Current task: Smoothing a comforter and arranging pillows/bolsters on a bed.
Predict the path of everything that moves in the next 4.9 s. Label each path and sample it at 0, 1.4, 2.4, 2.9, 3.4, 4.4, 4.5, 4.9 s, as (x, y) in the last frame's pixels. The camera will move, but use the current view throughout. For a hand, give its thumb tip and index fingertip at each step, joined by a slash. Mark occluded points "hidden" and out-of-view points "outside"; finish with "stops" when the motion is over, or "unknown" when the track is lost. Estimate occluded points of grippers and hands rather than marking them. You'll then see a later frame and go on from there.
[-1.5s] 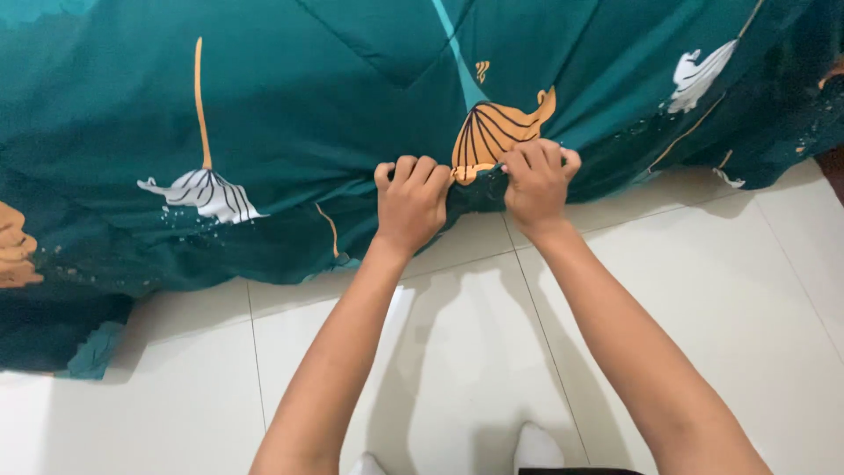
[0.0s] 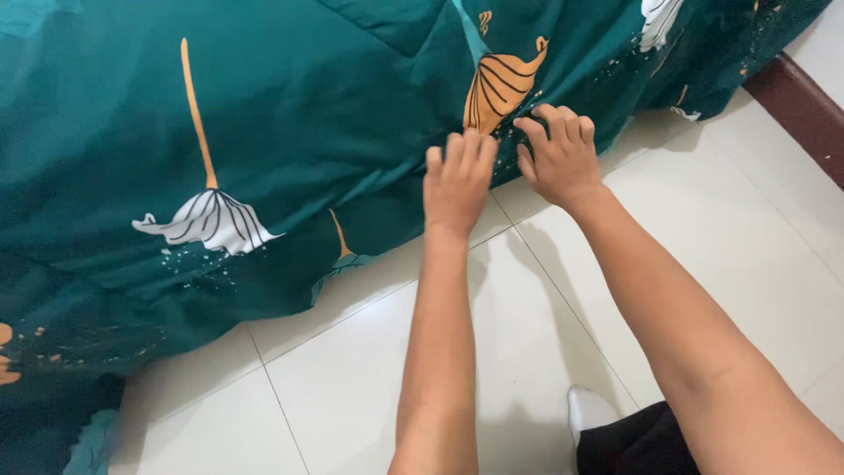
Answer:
teal floral comforter: (330, 139) (422, 89) (428, 76) (473, 68) (548, 71) (491, 66) (489, 66) (504, 84)
left hand: (475, 156)/(481, 146) (483, 142)/(483, 106) (485, 133)/(474, 109) (491, 130)/(478, 107) (496, 152)/(483, 120) (531, 135)/(519, 93) (540, 132)/(533, 86) (570, 104)/(571, 54)
right hand: (523, 149)/(520, 122) (497, 136)/(492, 108) (500, 133)/(489, 118) (506, 140)/(496, 115) (507, 148)/(503, 118) (558, 125)/(533, 106) (572, 120)/(545, 90) (640, 77)/(627, 38)

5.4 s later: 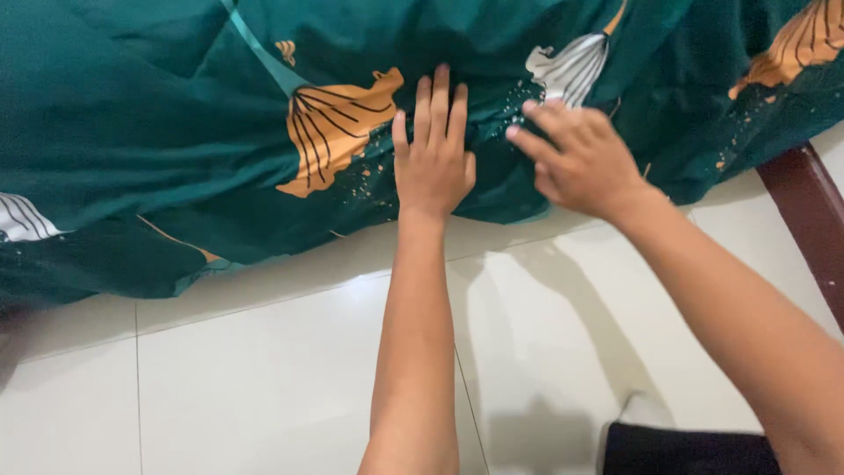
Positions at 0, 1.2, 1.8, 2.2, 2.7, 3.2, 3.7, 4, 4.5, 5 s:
teal floral comforter: (382, 119) (474, 99) (446, 93) (447, 83) (493, 62) (511, 69) (521, 55) (484, 70) (390, 103) (356, 102)
left hand: (459, 147)/(455, 84) (523, 129)/(523, 120) (509, 137)/(509, 121) (496, 146)/(486, 149) (575, 126)/(586, 101) (604, 106)/(606, 86) (607, 120)/(600, 117) (530, 149)/(534, 123) (406, 161)/(406, 133) (404, 172)/(399, 166)
right hand: (543, 167)/(513, 130) (544, 127)/(552, 116) (555, 124)/(554, 120) (528, 133)/(528, 128) (591, 124)/(607, 91) (631, 99)/(634, 86) (630, 121)/(625, 113) (583, 131)/(589, 110) (473, 135)/(462, 128) (466, 157)/(454, 157)

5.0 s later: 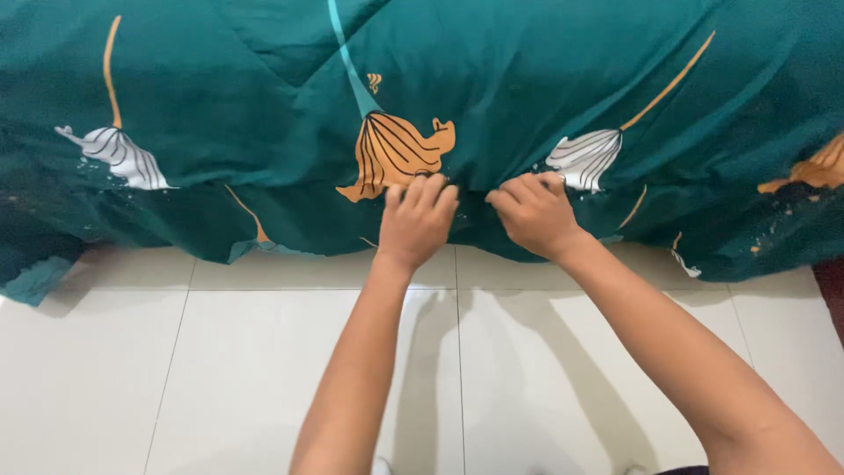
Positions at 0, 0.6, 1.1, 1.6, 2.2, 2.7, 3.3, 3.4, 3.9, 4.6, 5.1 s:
teal floral comforter: (422, 132) (431, 135) (422, 129) (457, 130) (508, 143) (616, 156) (693, 144) (700, 150) (729, 179) (650, 142) (643, 143)
left hand: (450, 198)/(446, 192) (535, 185)/(551, 153) (534, 196)/(558, 150) (551, 199)/(586, 157) (604, 205)/(642, 167) (646, 200)/(683, 158) (657, 203)/(687, 156) (664, 206)/(692, 159) (701, 183)/(712, 170) (690, 172)/(702, 166) (714, 183)/(707, 185)
right hand: (508, 197)/(496, 194) (574, 220)/(563, 193) (566, 227)/(574, 177) (618, 212)/(627, 162) (708, 203)/(733, 157) (703, 211)/(734, 161) (713, 212)/(721, 175) (709, 216)/(718, 179) (736, 213)/(739, 178) (749, 171)/(752, 167) (761, 172)/(761, 174)

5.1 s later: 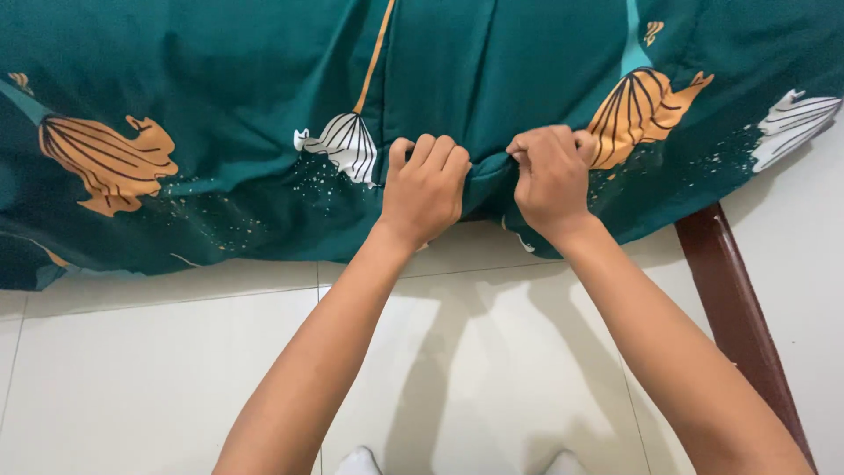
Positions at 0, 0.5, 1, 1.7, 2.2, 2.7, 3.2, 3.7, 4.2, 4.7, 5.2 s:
teal floral comforter: (389, 125) (402, 111) (444, 127) (448, 135) (424, 133) (366, 138) (371, 141) (352, 118) (344, 118) (354, 121) (377, 112)
left hand: (466, 164)/(458, 167) (470, 177)/(464, 166) (534, 171)/(542, 145) (536, 164)/(549, 150) (477, 186)/(493, 164) (382, 186)/(365, 155) (372, 189)/(376, 184) (441, 191)/(456, 163) (509, 173)/(528, 128) (510, 165)/(526, 109) (524, 156)/(539, 95)
right hand: (521, 148)/(515, 150) (504, 167)/(503, 156) (583, 176)/(598, 156) (615, 153)/(612, 150) (546, 175)/(544, 164) (410, 170)/(402, 155) (415, 172)/(408, 174) (494, 172)/(487, 150) (567, 196)/(565, 151) (562, 205)/(572, 152) (643, 175)/(661, 126)

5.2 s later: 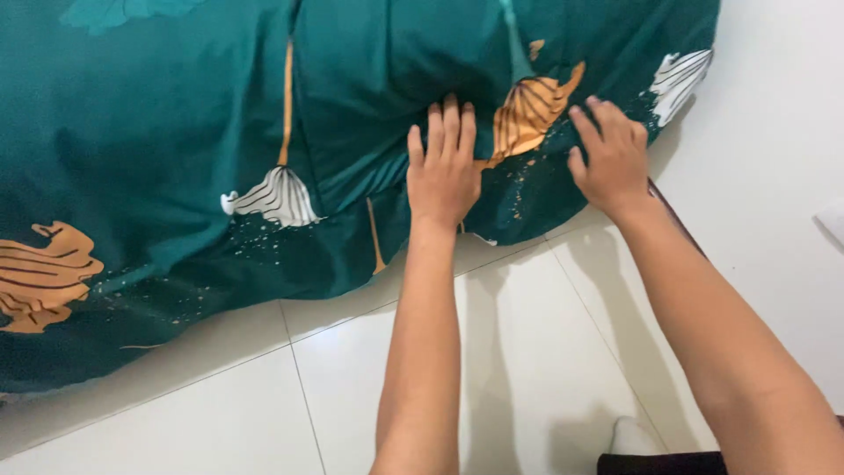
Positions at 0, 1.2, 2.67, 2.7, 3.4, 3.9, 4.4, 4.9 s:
teal floral comforter: (316, 152) (420, 136) (423, 121) (424, 121) (430, 134) (432, 121) (451, 124) (430, 121)
left hand: (467, 160)/(465, 102) (500, 169)/(515, 134) (569, 140)/(561, 133) (569, 140)/(561, 134) (569, 140)/(560, 135) (570, 145)/(568, 132) (591, 149)/(603, 122) (580, 167)/(594, 139)
right hand: (575, 151)/(578, 105) (578, 143)/(584, 125) (575, 139)/(585, 119) (577, 142)/(589, 118) (643, 110)/(636, 117) (648, 114)/(639, 121) (669, 100)/(714, 60) (645, 139)/(657, 95)

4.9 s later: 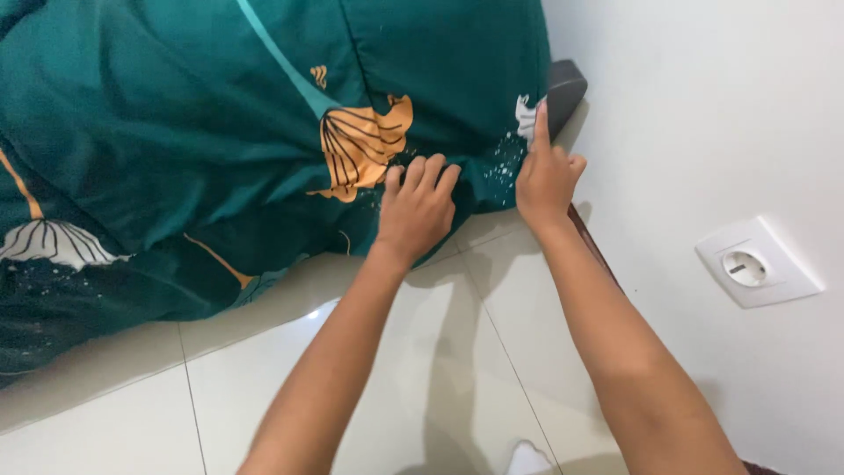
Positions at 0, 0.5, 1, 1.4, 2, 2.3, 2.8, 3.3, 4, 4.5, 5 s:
teal floral comforter: (264, 152) (206, 177) (150, 191) (93, 207) (63, 207) (62, 196) outside outside outside stops
left hand: (443, 197)/(452, 168) (311, 203)/(305, 173) (301, 214)/(312, 199) (230, 231)/(218, 209) (212, 237)/(217, 227) (214, 223)/(205, 208) (143, 72)/outside outside outside outside outside
right hand: (535, 158)/(540, 111) (387, 201)/(390, 161) (392, 185)/(375, 185) (298, 215)/(280, 187) (283, 203)/(284, 208) (309, 199)/(299, 200) (219, 75)/(192, 1) outside outside outside outside

